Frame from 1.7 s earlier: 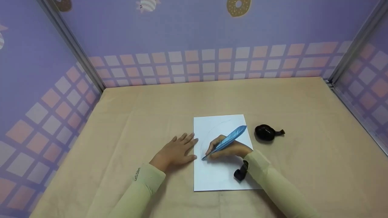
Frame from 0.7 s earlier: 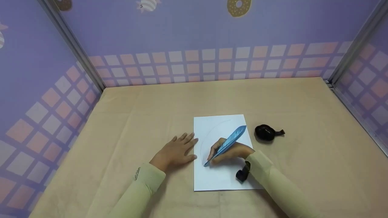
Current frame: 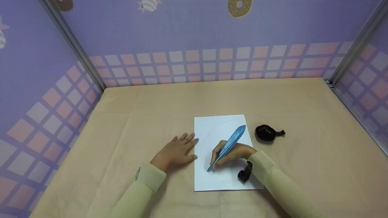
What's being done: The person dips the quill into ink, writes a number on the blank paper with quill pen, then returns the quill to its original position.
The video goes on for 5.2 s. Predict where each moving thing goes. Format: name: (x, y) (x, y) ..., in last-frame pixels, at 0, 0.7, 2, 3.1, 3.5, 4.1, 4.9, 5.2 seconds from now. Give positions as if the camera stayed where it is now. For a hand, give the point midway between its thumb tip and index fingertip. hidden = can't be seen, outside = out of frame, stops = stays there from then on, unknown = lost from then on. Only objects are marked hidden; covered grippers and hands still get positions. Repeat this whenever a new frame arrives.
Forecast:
blue feather quill pen: (227, 148) (228, 149) (232, 151) (237, 152) (240, 151) (244, 151) (250, 147) (251, 145)
right hand: (212, 164) (214, 168) (220, 171) (228, 172) (231, 170) (236, 169) (241, 168) (243, 165)

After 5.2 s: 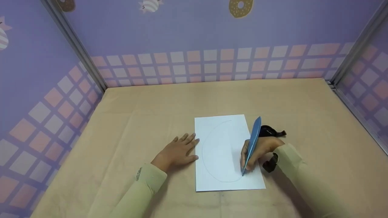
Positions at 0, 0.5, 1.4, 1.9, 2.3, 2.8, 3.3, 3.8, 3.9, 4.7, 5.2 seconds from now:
blue feather quill pen: (252, 146) (255, 142) (258, 135) (258, 132) (258, 130) (259, 128) (257, 128) (254, 128) (254, 128) (245, 129) (241, 129)
right hand: (244, 166) (246, 162) (247, 154) (246, 150) (245, 147) (242, 143) (239, 141) (235, 139) (234, 139) (226, 138) (222, 138)

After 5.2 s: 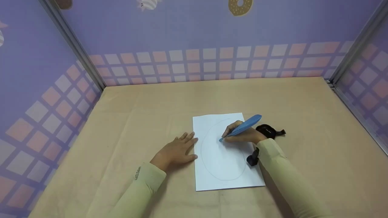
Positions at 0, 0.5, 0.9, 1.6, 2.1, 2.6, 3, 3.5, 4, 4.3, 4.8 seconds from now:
blue feather quill pen: (241, 128) (238, 129) (233, 130) (227, 131) (224, 133) (222, 134) (221, 136) (222, 136) (227, 134) (233, 133) (248, 131)
right hand: (222, 137) (219, 138) (214, 139) (209, 140) (206, 142) (205, 144) (204, 146) (205, 145) (208, 142) (212, 139) (225, 133)

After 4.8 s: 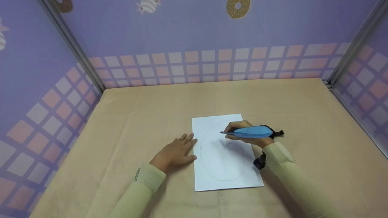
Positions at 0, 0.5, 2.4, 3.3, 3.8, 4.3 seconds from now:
blue feather quill pen: (247, 132) (265, 132) hidden (283, 155) (281, 156) (280, 157)
right hand: (224, 134) (240, 129) unknown

